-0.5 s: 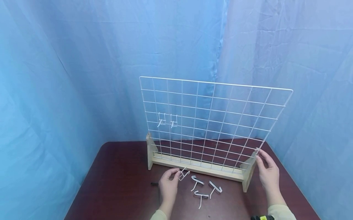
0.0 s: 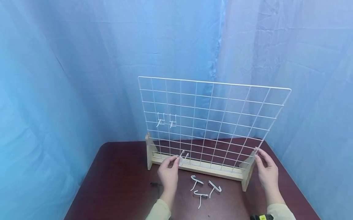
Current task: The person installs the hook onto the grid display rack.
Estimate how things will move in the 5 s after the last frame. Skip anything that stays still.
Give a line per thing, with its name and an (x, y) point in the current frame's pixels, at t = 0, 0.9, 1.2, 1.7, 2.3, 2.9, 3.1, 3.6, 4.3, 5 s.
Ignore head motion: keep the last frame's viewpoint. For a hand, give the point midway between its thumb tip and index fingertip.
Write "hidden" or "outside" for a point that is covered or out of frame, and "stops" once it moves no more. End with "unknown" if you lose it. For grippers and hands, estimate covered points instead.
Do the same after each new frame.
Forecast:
white wire hook: (183, 157) (183, 139) (183, 135) (185, 126) (186, 120) (187, 123) stops
left hand: (181, 156) (182, 140) (183, 136) (186, 129) (187, 122) (189, 126) (189, 127) (190, 136) (189, 153) (189, 167)

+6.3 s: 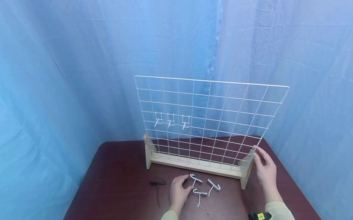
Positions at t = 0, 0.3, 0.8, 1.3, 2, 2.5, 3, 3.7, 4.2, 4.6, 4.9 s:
white wire hook: (195, 180) (195, 180) (195, 180) (195, 179) (196, 179) (195, 179) (195, 179) (193, 179) (189, 176) (189, 171) (189, 167)
left hand: (193, 179) (193, 181) (195, 182) (194, 183) (192, 183) (192, 182) (191, 179) (190, 178) (186, 176) (186, 171) (186, 166)

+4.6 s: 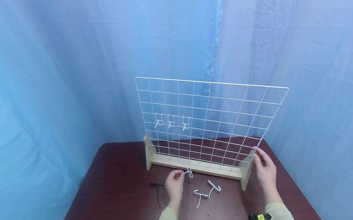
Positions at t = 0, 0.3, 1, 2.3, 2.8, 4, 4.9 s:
white wire hook: (189, 172) (189, 168) (180, 152) (171, 136) (172, 138) stops
left hand: (186, 172) (186, 167) (178, 155) (170, 140) (171, 142) (176, 153) (185, 173)

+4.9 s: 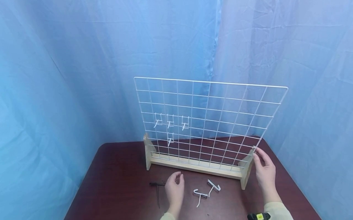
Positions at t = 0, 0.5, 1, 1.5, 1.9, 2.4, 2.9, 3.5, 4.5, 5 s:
white wire hook: (200, 196) (200, 196) (200, 196) (200, 196) (201, 195) (201, 194) (201, 193) (201, 192) (197, 186) (193, 178)
left hand: (184, 173) (189, 183) (194, 190) (200, 194) (202, 194) (200, 193) (198, 192) (198, 191) (195, 183) (192, 176)

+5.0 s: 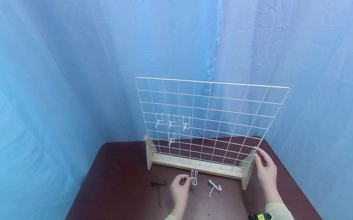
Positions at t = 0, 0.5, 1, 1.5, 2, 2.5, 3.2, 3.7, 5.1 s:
white wire hook: (194, 178) (188, 167) (186, 154) (185, 146) (183, 141) (184, 139) (185, 142) stops
left hand: (193, 176) (188, 165) (184, 154) (184, 147) (183, 143) (184, 141) (186, 143) (187, 145) (201, 173)

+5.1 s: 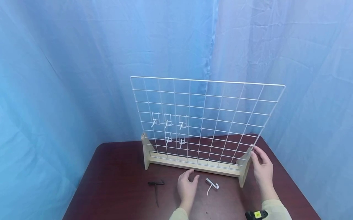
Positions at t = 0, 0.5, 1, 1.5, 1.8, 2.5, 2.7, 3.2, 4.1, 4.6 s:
left hand: (198, 171) (205, 178) (209, 181) (211, 185) (211, 188) (211, 189) (211, 188) (208, 188) (202, 183) (204, 180)

